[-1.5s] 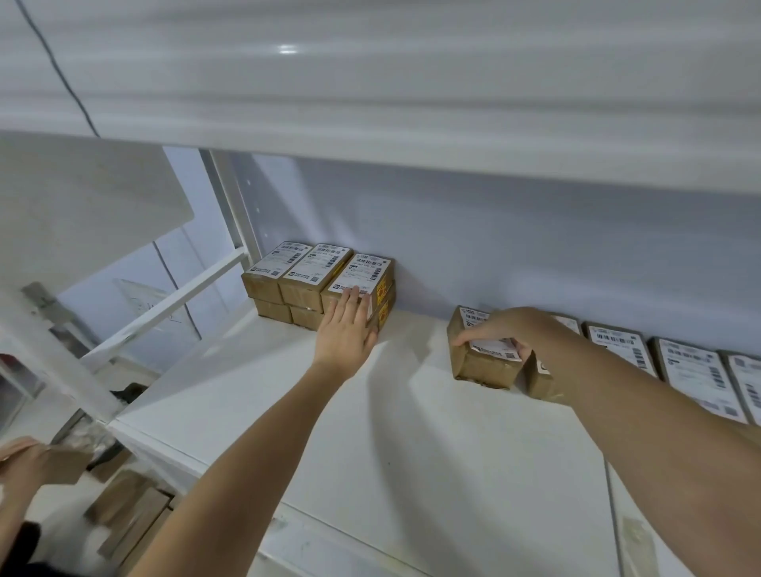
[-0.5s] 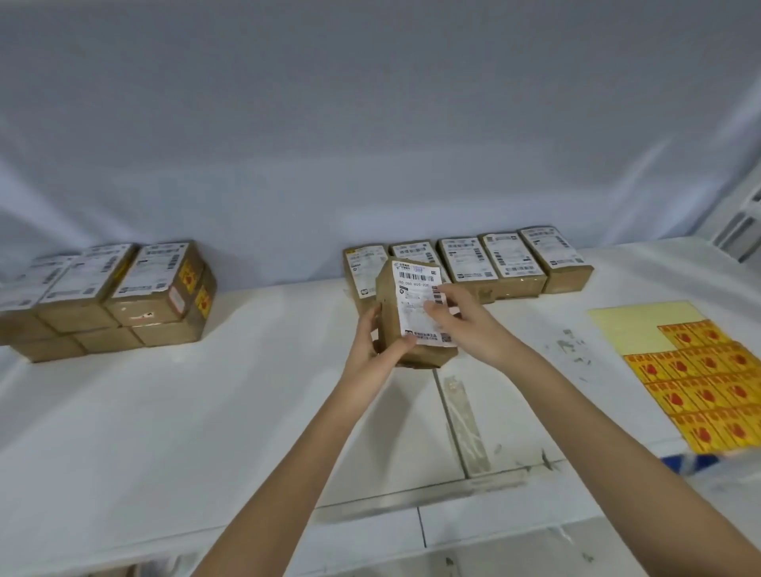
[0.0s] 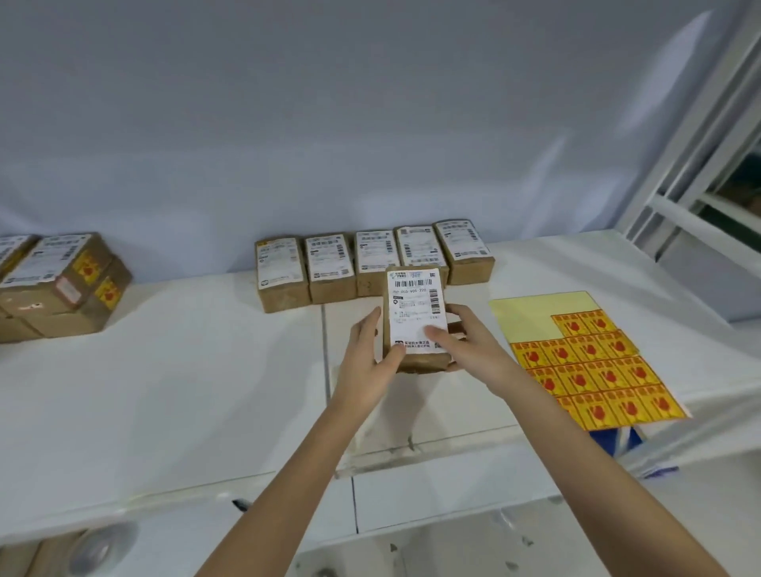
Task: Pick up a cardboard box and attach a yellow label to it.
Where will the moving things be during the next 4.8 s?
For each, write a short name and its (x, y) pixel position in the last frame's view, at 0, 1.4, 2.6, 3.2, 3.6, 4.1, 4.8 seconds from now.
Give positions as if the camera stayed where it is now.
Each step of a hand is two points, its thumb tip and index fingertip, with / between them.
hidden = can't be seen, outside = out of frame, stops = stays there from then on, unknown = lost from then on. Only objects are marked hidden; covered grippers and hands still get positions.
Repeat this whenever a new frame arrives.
cardboard box marked 2-3: (416, 319) (437, 356) (430, 365) stops
left hand: (401, 343)/(386, 304) (447, 367)/(437, 343) (599, 340)/(576, 316) (595, 335)/(563, 320) (578, 348)/(558, 336) (570, 333)/(536, 323) (574, 330)/(536, 318)
right hand: (425, 325)/(437, 305) (467, 381)/(454, 348) (625, 341)/(610, 325) (636, 355)/(603, 329) (571, 316)/(557, 299) (561, 320)/(546, 313) (558, 320)/(546, 315)

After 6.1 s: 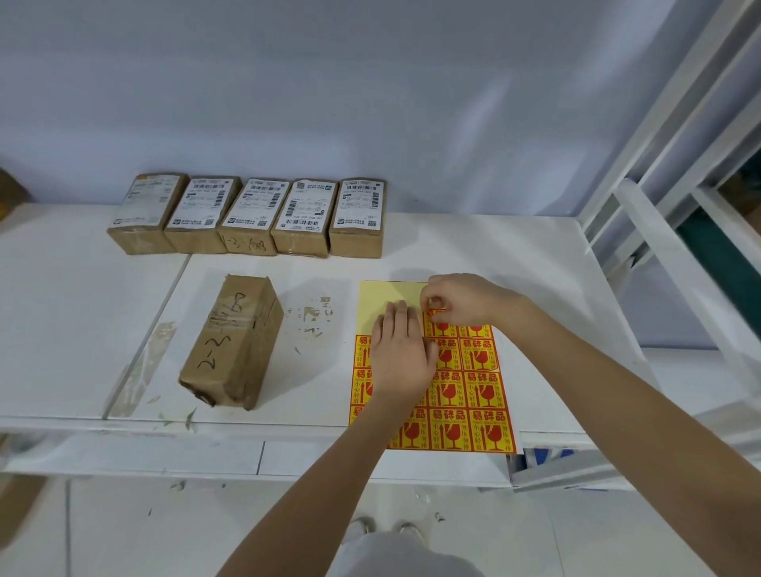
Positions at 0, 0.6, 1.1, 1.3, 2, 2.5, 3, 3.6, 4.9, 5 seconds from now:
yellow fragile sticker: (439, 321) (438, 323) (438, 322) (440, 321) (451, 324) (471, 330) (478, 314) (447, 330) (202, 282) (202, 286)
left hand: (430, 332)/(409, 308) (429, 333)/(410, 313) (427, 333)/(408, 317) (426, 333)/(406, 317) (429, 331)/(406, 311) (428, 333)/(408, 305) (432, 316)/(412, 288) (437, 315)/(434, 315) (182, 270)/(176, 279) (181, 276)/(177, 285)
right hand: (430, 317)/(424, 310) (430, 318)/(423, 309) (429, 316)/(418, 303) (429, 314)/(425, 308) (466, 329)/(466, 326) (490, 332)/(488, 327) (497, 296)/(498, 295) (446, 301)/(438, 300) (220, 281)/(211, 282) (217, 288)/(207, 287)

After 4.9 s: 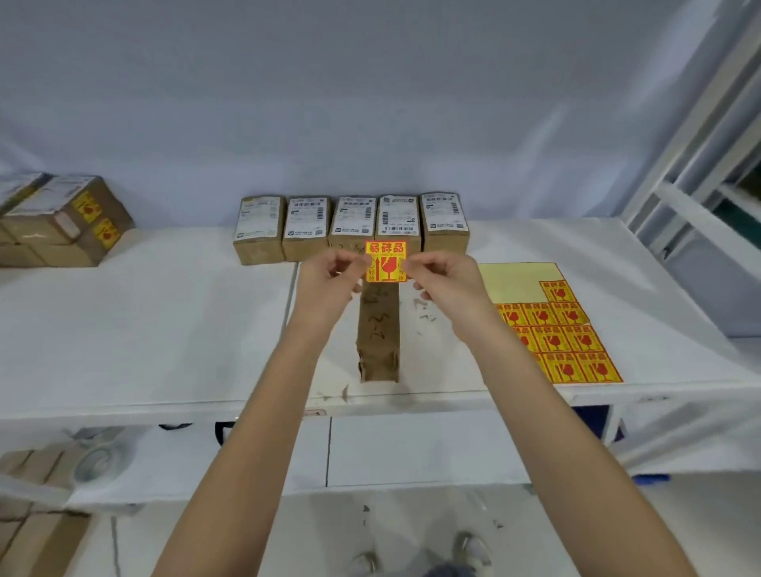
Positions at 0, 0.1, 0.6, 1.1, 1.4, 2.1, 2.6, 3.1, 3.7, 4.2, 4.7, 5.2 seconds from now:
yellow fragile sticker: (385, 262) (378, 267) (374, 294) (376, 299) (376, 299) (377, 301) (377, 301) (373, 299) (380, 301) stops
left hand: (369, 253)/(369, 259) (363, 259)/(362, 266) (363, 283)/(363, 291) (363, 289)/(362, 295) (362, 290)/(363, 296) (362, 291)/(362, 298) (364, 292)/(361, 299) (365, 291)/(348, 281) (377, 298)/(377, 272) (366, 306)/(360, 273) (371, 303)/(363, 273) (380, 306)/(362, 274)
right hand: (402, 260)/(401, 259) (396, 267)/(395, 264) (390, 291)/(400, 286) (390, 300)/(405, 295) (390, 300)/(405, 296) (390, 300)/(403, 298) (391, 302)/(402, 298) (374, 308)/(384, 280) (378, 311)/(389, 281) (373, 314)/(367, 287) (385, 321)/(390, 286) (385, 319)/(393, 285)

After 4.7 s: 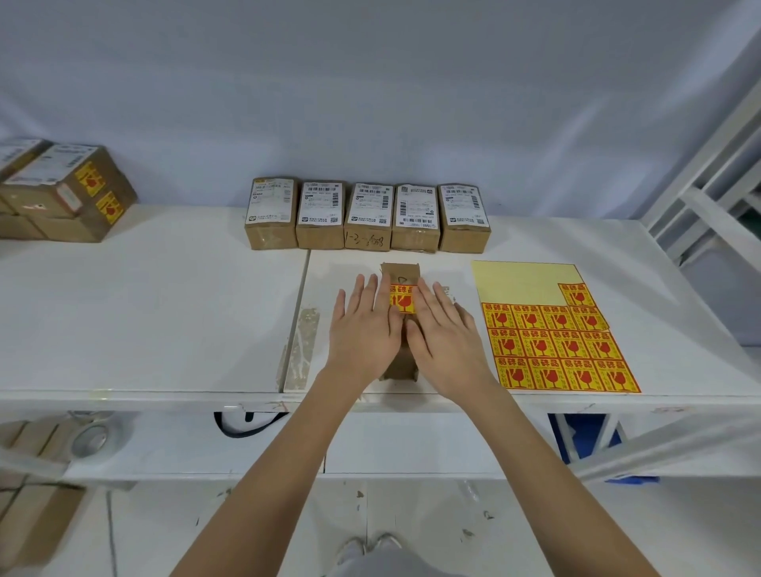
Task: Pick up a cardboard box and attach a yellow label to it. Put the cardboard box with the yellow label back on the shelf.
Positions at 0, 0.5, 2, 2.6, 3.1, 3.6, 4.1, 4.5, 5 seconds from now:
cardboard box marked 2-3: (401, 324) (401, 324) (254, 258) (179, 234) (158, 239) (149, 244) (142, 239) (154, 226) (169, 215)
cardboard box marked 4-3-3: (272, 213) (272, 213) (272, 213) (257, 207) (252, 206) (242, 207) (236, 207) (210, 206) (181, 217)
yellow fragile sticker: (403, 299) (403, 299) (268, 242) (174, 215) (136, 219) hidden hidden hidden hidden
left hand: (393, 300)/(384, 267) (402, 303)/(383, 268) (283, 257)/(222, 251) (191, 235)/(139, 219) (159, 239)/(108, 217) (134, 227)/(100, 215) (129, 255)/(119, 229) (125, 233)/(123, 208) (138, 237)/(132, 203)
right hand: (410, 321)/(413, 282) (409, 318)/(415, 281) (301, 248)/(307, 252) (253, 210)/(271, 201) (240, 213)/(278, 195) (227, 224)/(262, 188) (223, 219)/(266, 195) (204, 214)/(255, 190) (181, 228)/(240, 205)

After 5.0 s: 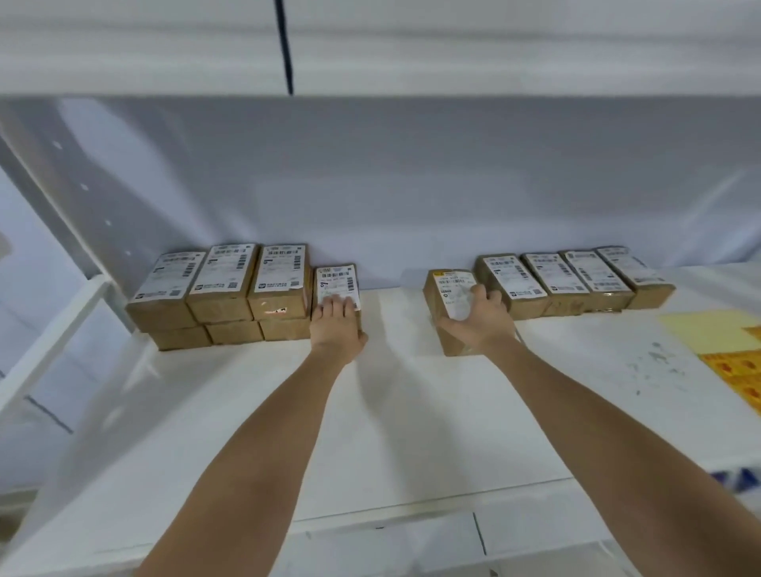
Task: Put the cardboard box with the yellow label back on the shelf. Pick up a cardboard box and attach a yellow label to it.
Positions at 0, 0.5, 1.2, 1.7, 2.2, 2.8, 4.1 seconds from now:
cardboard box marked 4-3-3: (458, 309) (504, 341) (675, 428) (738, 389) (701, 364) stops
left hand: (363, 329)/(346, 296) (506, 335)/(477, 318) (659, 424)/(641, 386) outside/(725, 387) (715, 371)/(705, 360) (739, 363)/(700, 344) outside
right hand: (433, 318)/(474, 289) (490, 360)/(527, 325) (705, 453)/(709, 449) (754, 409)/outside (713, 396)/(721, 370) (758, 366)/(719, 353) outside

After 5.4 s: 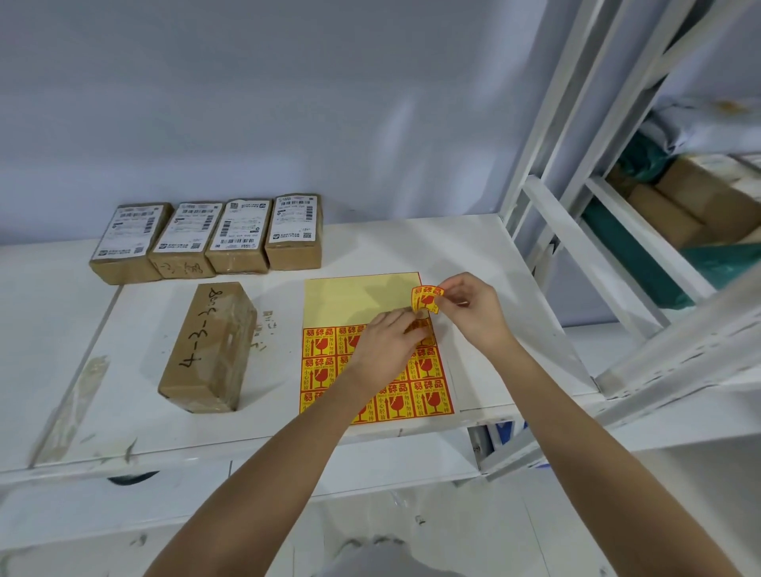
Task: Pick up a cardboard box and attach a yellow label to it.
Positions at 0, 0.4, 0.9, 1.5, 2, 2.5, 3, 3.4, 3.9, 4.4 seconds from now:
yellow fragile sticker: (427, 299) (437, 307) (442, 314) (399, 298) (298, 290) (189, 280) (205, 320) (204, 327) stops
left hand: (408, 353)/(422, 337) (421, 339)/(426, 323) (436, 334)/(424, 313) (389, 288)/(390, 288) (279, 280)/(283, 279) (166, 277)/(172, 266) (186, 313)/(179, 296) (189, 320)/(177, 310) (191, 321)/(170, 316) (191, 322)/(166, 323)
right hand: (434, 296)/(437, 291) (448, 309)/(453, 300) (451, 314)/(457, 305) (410, 302)/(413, 290) (311, 288)/(308, 289) (202, 280)/(202, 272) (209, 314)/(234, 307) (215, 322)/(228, 315) (222, 321)/(236, 322) (221, 320)/(238, 317)

